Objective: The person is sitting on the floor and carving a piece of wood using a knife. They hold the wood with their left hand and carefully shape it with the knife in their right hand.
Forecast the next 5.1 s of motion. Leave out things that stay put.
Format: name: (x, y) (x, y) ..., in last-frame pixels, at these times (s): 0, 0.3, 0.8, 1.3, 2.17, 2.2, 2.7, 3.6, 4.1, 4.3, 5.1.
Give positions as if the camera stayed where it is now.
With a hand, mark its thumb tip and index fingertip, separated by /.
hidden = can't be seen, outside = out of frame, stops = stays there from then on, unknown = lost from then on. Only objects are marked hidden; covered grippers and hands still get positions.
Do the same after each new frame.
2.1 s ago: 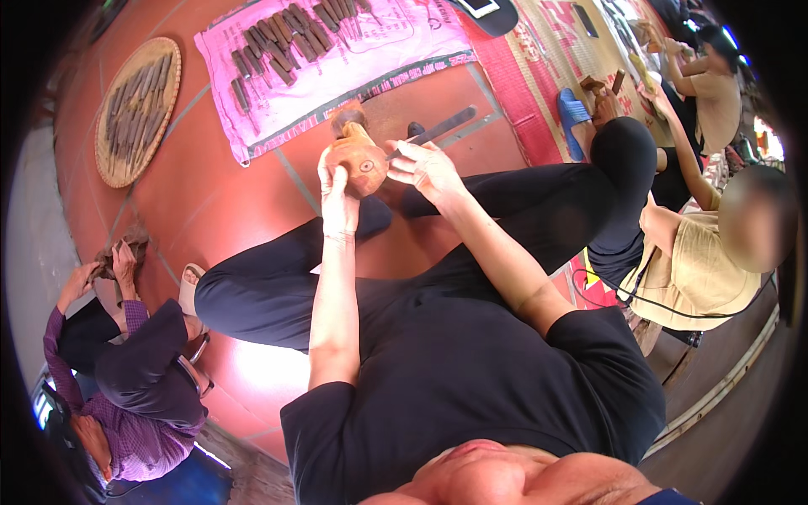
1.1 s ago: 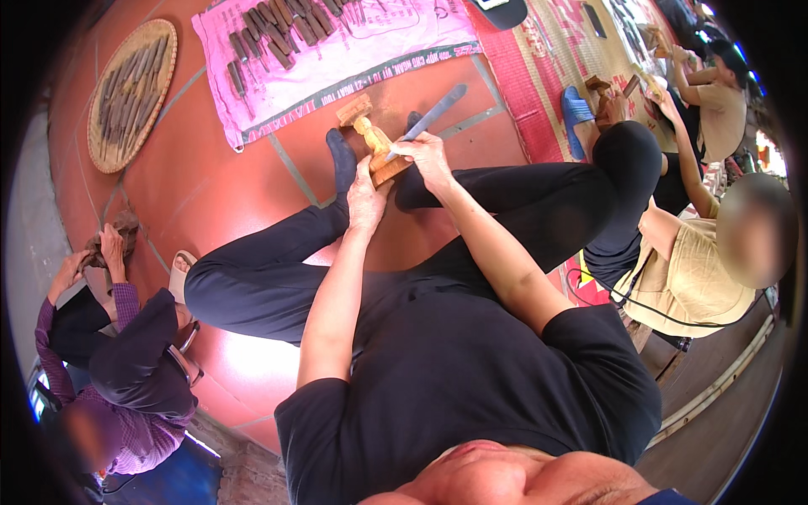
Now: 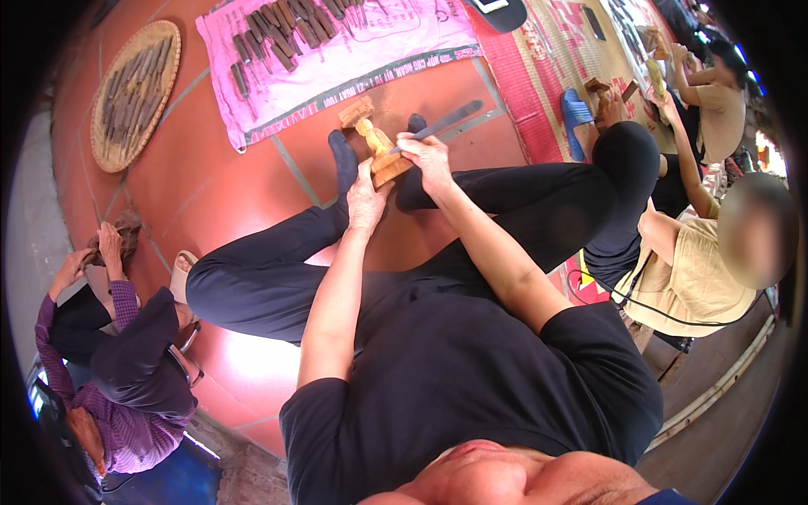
flat steel carving knife: (434, 128) (441, 128) (425, 130) (436, 128) (424, 124) (423, 124) (435, 114) (448, 114) (444, 135) (436, 134) (432, 123)
left hand: (391, 182)/(372, 158) (392, 183)/(372, 159) (392, 182)/(373, 158) (392, 181)/(372, 157) (392, 182)/(373, 157) (392, 182)/(373, 157) (393, 182)/(373, 158) (391, 184)/(372, 155) (378, 138)/(396, 123) (372, 140)/(380, 137) (361, 160)/(355, 132)
right hand: (402, 142)/(404, 139) (407, 142)/(409, 138) (395, 152)/(397, 142) (407, 147)/(408, 140) (398, 143)/(400, 141) (395, 144)/(398, 143) (401, 134)/(405, 136) (423, 128)/(432, 135) (423, 163)/(420, 162) (412, 162)/(422, 164) (408, 144)/(409, 140)

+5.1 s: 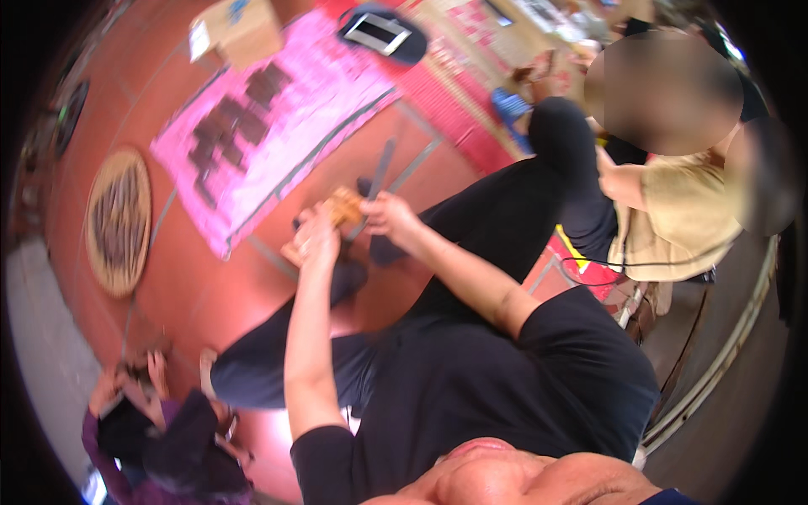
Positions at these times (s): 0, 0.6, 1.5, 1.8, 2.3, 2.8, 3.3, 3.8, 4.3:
carved wooden figurine: (331, 217) (340, 226) (339, 226) (339, 227) (338, 226) (339, 227) (339, 226) (339, 226) (345, 228)
flat steel carving knife: (377, 181) (390, 158) (365, 164) (356, 167) (356, 165) (343, 168) (348, 160) (347, 162) (345, 171)
right hand: (363, 208)/(364, 203) (370, 190)/(374, 189) (344, 199)/(346, 194) (338, 203)/(340, 198) (339, 201)/(340, 196) (336, 202)/(338, 199) (337, 194)/(339, 190) (335, 199)/(339, 193) (341, 201)/(338, 194)

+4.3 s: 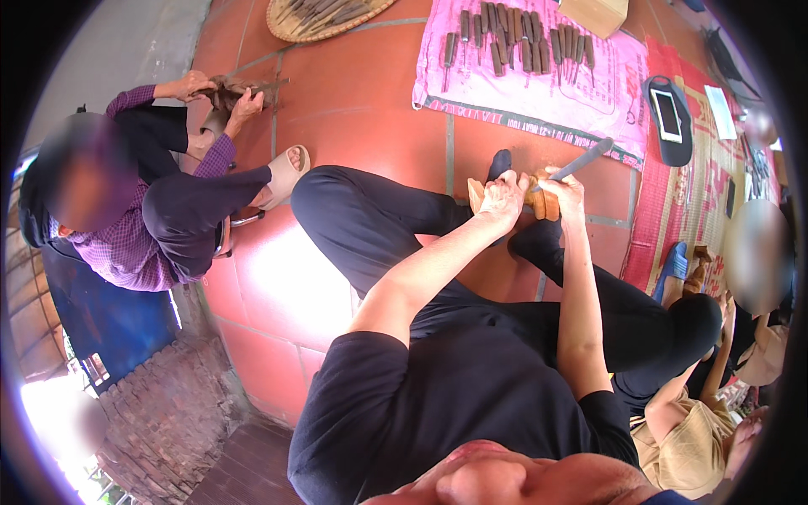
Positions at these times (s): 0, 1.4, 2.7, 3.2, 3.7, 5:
flat steel carving knife: (572, 167) (591, 181) (594, 192) (574, 180) (589, 184) (573, 183)
right hand: (546, 179)/(548, 172) (559, 183)/(563, 176) (560, 192)/(564, 187) (544, 191)/(546, 186) (553, 190)/(556, 184) (544, 202)/(548, 201)

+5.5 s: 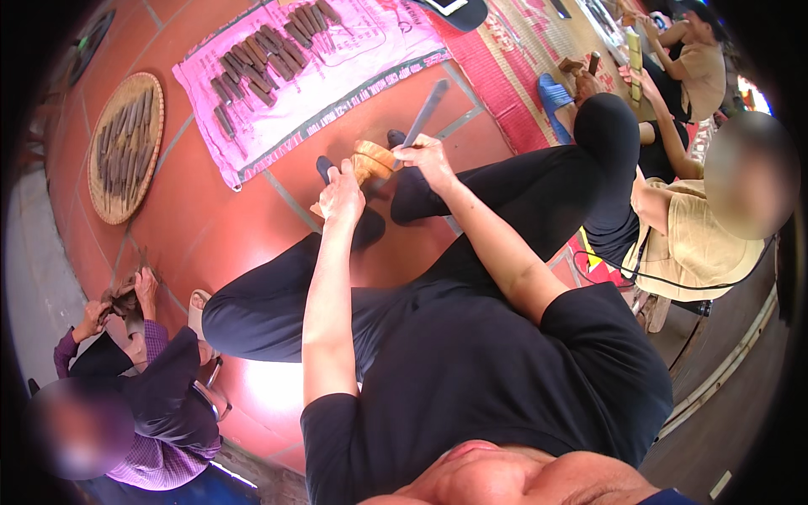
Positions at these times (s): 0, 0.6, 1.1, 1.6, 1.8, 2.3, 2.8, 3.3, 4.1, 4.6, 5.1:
carved wooden figurine: (360, 170) (358, 166) (360, 164) (362, 162) (361, 161) (361, 164) (362, 163) (362, 163) (362, 163) (360, 166) (366, 141)
flat steel carving knife: (420, 121) (412, 124) (417, 121) (425, 119) (414, 119) (405, 120) (415, 114) (412, 108) (403, 105) (403, 101) (455, 98)
right hand: (398, 152)/(397, 149) (389, 155)/(387, 147) (395, 148)/(393, 143) (399, 140)/(400, 136) (391, 145)/(391, 140) (386, 148)/(387, 144) (390, 137)/(390, 133) (387, 135)/(388, 132) (377, 133)/(382, 132) (381, 132)/(384, 131) (426, 103)/(429, 107)

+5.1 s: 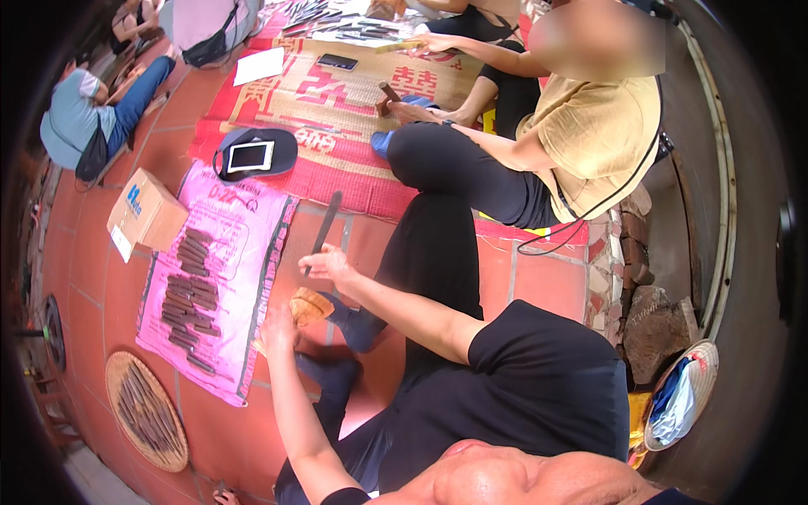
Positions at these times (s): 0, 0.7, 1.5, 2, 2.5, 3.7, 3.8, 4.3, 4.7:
carved wooden figurine: (295, 314) (308, 335) (312, 333) (316, 330) stops
flat steel carving knife: (322, 235) (313, 270) (317, 268) (325, 271) (318, 279) (291, 285) (295, 273) stops
left hand: (291, 327)/(283, 313) (317, 350)/(298, 339) (311, 350)/(300, 341) (313, 345)/(304, 340) stops
right hand: (306, 259)/(311, 257) (308, 305)/(310, 302) (314, 305)/(318, 302) (318, 307)/(315, 302) (312, 311)/(312, 307) (304, 316)/(301, 307) (301, 309)/(299, 301) stops

